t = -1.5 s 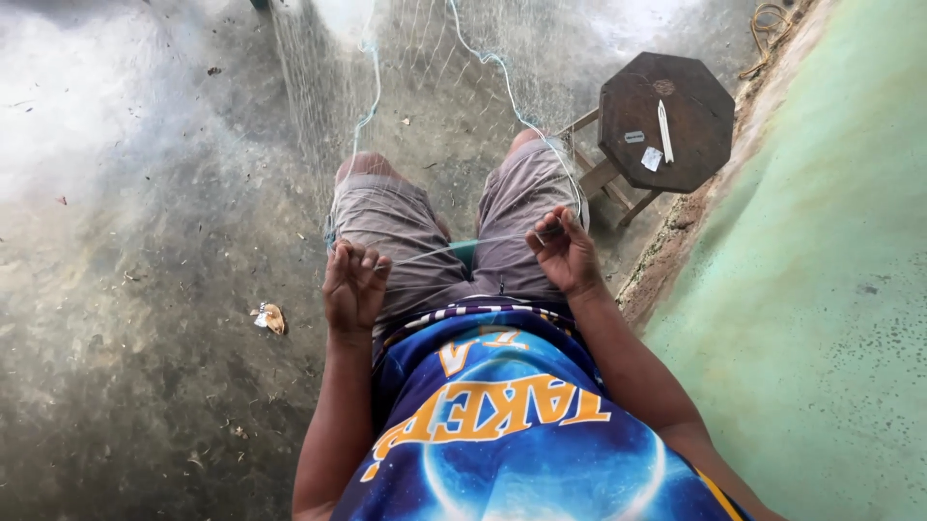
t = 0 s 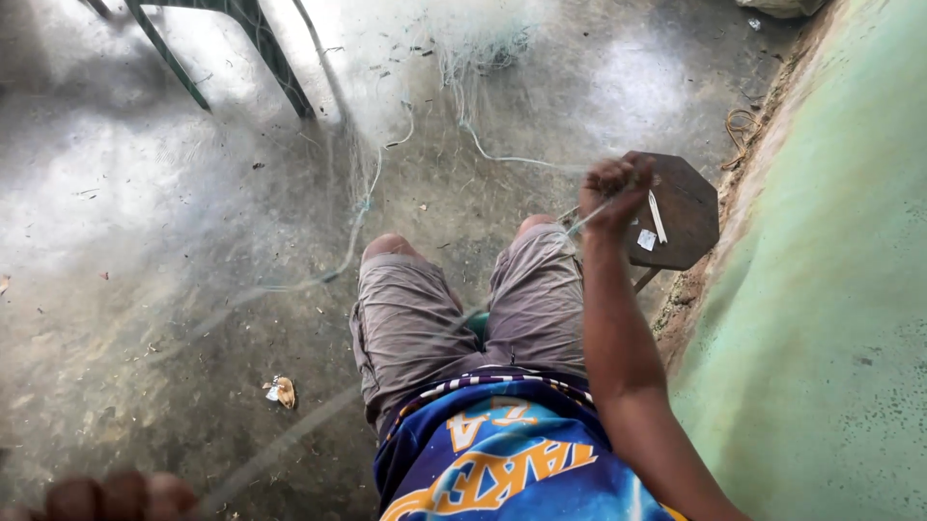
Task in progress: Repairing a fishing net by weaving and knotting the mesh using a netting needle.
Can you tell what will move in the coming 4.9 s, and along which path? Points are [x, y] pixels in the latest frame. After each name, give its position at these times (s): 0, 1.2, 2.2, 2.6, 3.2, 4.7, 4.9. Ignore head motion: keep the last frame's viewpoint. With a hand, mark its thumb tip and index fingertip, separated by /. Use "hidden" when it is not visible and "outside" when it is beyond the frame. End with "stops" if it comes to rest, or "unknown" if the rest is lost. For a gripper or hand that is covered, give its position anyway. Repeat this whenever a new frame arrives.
fishing net with blue edge rope: [420, 159] [427, 174] [429, 191] [433, 213] [437, 219] [419, 214] [421, 207]
right hand: [648, 160]/[634, 158] [655, 258]/[644, 262] [693, 253]/[679, 256] [675, 265]/[660, 269] [633, 276]/[624, 282] [647, 273]/[640, 273] [625, 274]/[618, 275]

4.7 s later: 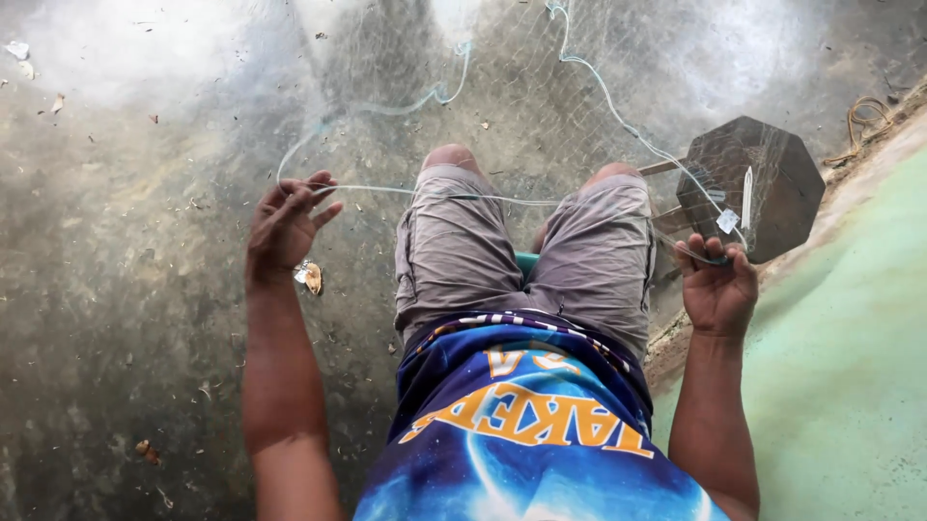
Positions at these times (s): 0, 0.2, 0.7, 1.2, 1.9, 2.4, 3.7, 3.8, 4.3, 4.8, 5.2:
fishing net with blue edge rope: [507, 123] [512, 115] [622, 111] [571, 125] [545, 137] [549, 139] [569, 141] stops
left hand: [308, 195]/[308, 192] [284, 200]/[297, 189] [537, 157]/[576, 166] [452, 203]/[477, 194] [472, 221]/[482, 223] [479, 225]/[489, 222] [545, 222]/[550, 216] [547, 216]/[553, 214] [548, 212]/[554, 220] stops
right hand: [738, 254]/[731, 252] [716, 249]/[707, 249] [655, 269]/[642, 269] [635, 250]/[631, 246] [586, 249]/[582, 243] [609, 234]/[602, 237] [590, 237]/[580, 235] [595, 235]/[585, 234] [582, 242]/[571, 228] [592, 227]/[584, 226] [598, 231]/[587, 232]

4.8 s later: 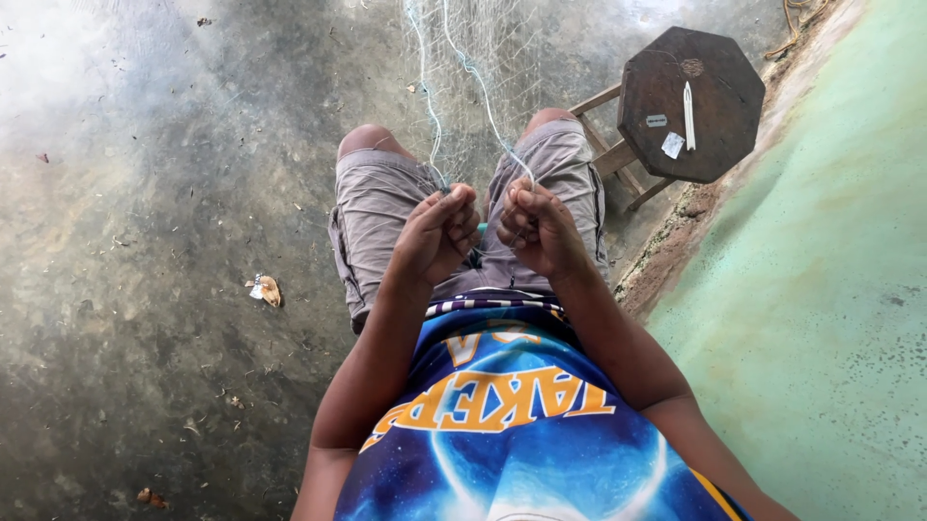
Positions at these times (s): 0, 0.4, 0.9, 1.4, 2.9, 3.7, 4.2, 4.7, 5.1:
fishing net with blue edge rope: [471, 104] [472, 104] [475, 104] [470, 87] [466, 67] [459, 59] [449, 61] [442, 68] [449, 68]
left hand: [463, 191]/[474, 195] [469, 195]/[474, 201] [471, 199]/[471, 197] [480, 171]/[479, 171] [482, 149]/[481, 143] [473, 143]/[472, 144] [457, 132]/[464, 134] [448, 139]/[455, 139] [458, 143]/[461, 145]
right hand: [521, 195]/[512, 195] [527, 198]/[517, 200] [524, 204]/[515, 200] [522, 183]/[513, 176] [496, 165]/[495, 169] [481, 148]/[474, 140] [482, 141]/[475, 145] [489, 151]/[472, 151] [480, 170]/[471, 166]

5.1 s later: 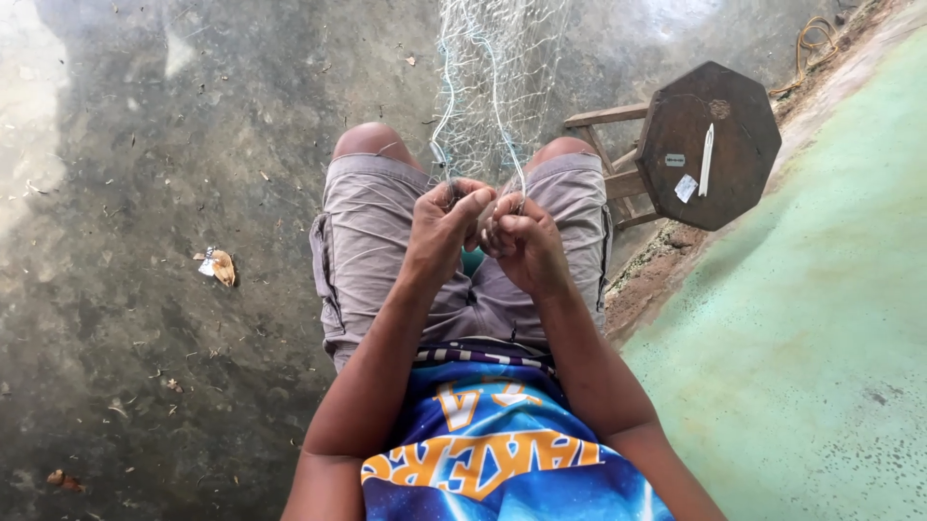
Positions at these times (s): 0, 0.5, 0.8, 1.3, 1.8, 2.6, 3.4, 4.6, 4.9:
fishing net with blue edge rope: [490, 98] [484, 100] [481, 102] [483, 101] [481, 101] [483, 88] [484, 87] [492, 71] [496, 59]
left hand: [488, 190]/[489, 190] [489, 192]/[491, 194] [485, 190]/[488, 192] [482, 190]/[487, 193] [476, 190]/[481, 192] [489, 191]/[490, 188] [495, 212]/[491, 201] [498, 203]/[491, 192] [498, 168]/[493, 164]
right hand: [505, 220]/[495, 212] [496, 231]/[489, 223] [496, 224]/[489, 220] [495, 221]/[492, 221] [492, 222]/[491, 221] [498, 213]/[493, 209] [514, 226]/[514, 221] [511, 203]/[513, 201] [506, 184]/[507, 183]

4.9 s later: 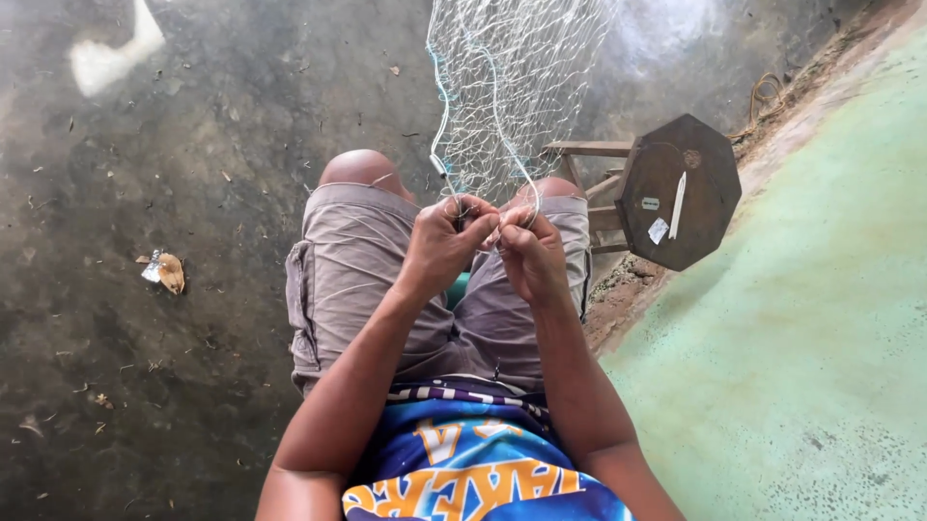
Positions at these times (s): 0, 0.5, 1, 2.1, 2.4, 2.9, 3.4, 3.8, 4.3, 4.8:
fishing net with blue edge rope: [507, 109] [500, 95] [495, 90] [494, 92] [492, 94] [493, 92] [494, 92] [484, 94] [483, 96] [494, 97]
left hand: [501, 220]/[496, 214] [489, 202]/[487, 195] [488, 184]/[486, 182] [491, 206]/[482, 184] [490, 211]/[479, 194] [488, 217]/[480, 205] [484, 216]/[478, 204] [480, 209]/[478, 199] [476, 201]/[472, 194] [483, 207]/[479, 196]
right hand: [503, 230]/[505, 229] [499, 210]/[498, 209] [483, 205]/[483, 205] [489, 189]/[488, 189] [504, 187]/[498, 189] [511, 189]/[504, 195] [512, 192]/[501, 197] [489, 210]/[486, 196] [482, 210]/[479, 204] [495, 209]/[492, 208]

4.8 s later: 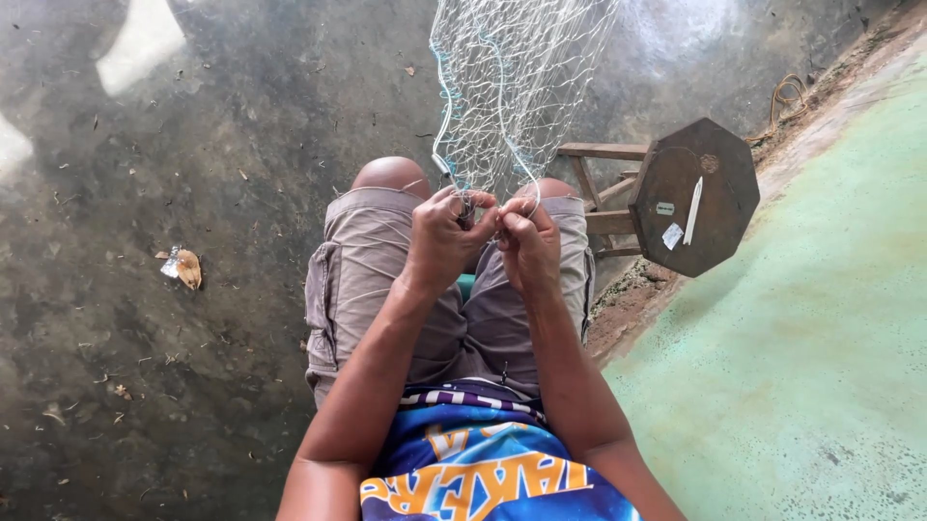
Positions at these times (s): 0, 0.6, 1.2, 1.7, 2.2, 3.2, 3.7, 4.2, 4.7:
fishing net with blue edge rope: [510, 101] [521, 99] [523, 95] [515, 99] [509, 101] [503, 106] [500, 123] [485, 129] [463, 137]
left hand: [497, 211]/[492, 200] [494, 208]/[494, 206] [525, 202]/[521, 196] [506, 183]/[509, 190] [499, 185]/[501, 196] [483, 192]/[489, 194] [498, 233]/[489, 215] [432, 230]/[436, 234] [406, 233]/[414, 246]
right hand: [508, 213]/[505, 211] [509, 219]/[509, 220] [516, 229]/[515, 224] [510, 230]/[507, 229] [503, 233]/[500, 233] [523, 219]/[509, 221] [523, 229]/[514, 230] [500, 241]/[496, 242] [472, 248]/[466, 246]

